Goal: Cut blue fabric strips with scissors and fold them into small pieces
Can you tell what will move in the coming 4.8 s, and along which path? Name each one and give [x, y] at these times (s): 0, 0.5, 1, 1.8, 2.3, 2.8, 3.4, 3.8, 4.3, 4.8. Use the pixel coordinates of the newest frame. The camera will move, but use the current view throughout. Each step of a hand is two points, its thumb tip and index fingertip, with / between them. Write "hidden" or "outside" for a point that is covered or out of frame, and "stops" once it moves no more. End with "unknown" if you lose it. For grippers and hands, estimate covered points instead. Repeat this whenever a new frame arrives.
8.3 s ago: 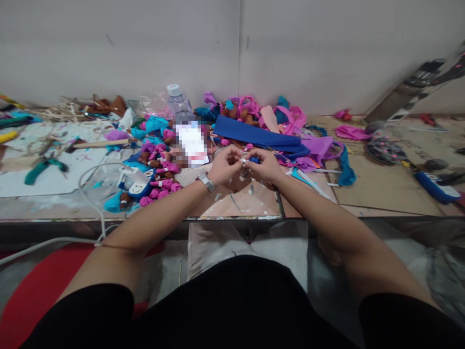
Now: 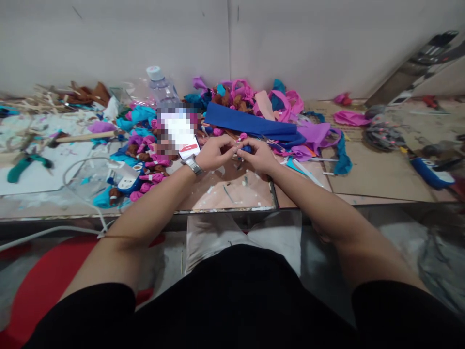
right hand: [237, 152]/[238, 151] [240, 151]/[240, 145] [240, 153]/[239, 140] [238, 152]/[236, 140] [238, 151]/[238, 137] [237, 153]/[235, 137] [238, 153]/[239, 135] stops

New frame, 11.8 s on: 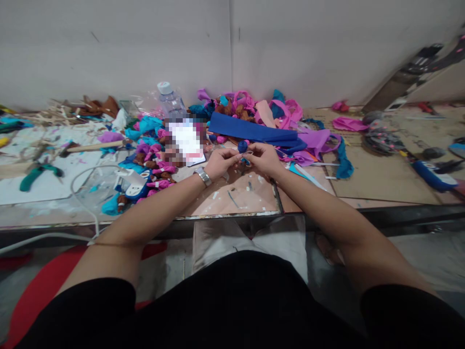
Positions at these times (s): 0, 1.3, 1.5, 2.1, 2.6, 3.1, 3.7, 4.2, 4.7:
small blue fabric bundle with white tie: [243, 152] [244, 152] [245, 151] [241, 150] [210, 134] [216, 138] stops
long folded blue fabric sheet: [253, 130] [253, 130] [253, 130] [253, 130] [253, 130] [253, 130] [251, 129] [262, 89] [266, 135]
left hand: [245, 156]/[241, 160] [245, 156]/[240, 160] [245, 156]/[240, 159] [247, 170]/[246, 170] [248, 175]/[248, 175] [249, 176]/[249, 175] [250, 174]/[248, 174] [244, 161]/[243, 149] [240, 167]/[243, 156]
right hand: [242, 155]/[246, 156] [241, 157]/[246, 160] [242, 155]/[247, 158] [234, 147]/[242, 153] [214, 133]/[221, 136] [218, 130]/[219, 133] [261, 143]/[259, 134] [272, 101]/[273, 104] [272, 119]/[275, 124]

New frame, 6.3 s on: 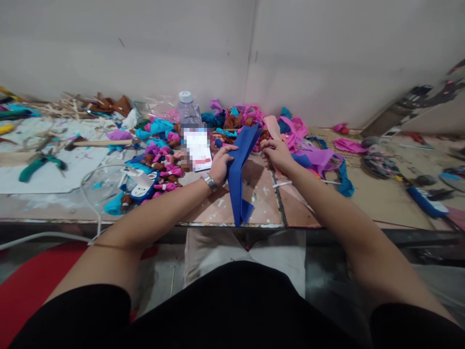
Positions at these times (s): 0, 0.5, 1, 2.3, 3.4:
long folded blue fabric sheet: hidden [249, 174] [266, 170] [259, 178] [258, 166]
right hand: [262, 152]/[260, 150] [259, 158]/[261, 165] [275, 154]/[271, 156] [277, 152]/[270, 163] [276, 163]/[273, 156]

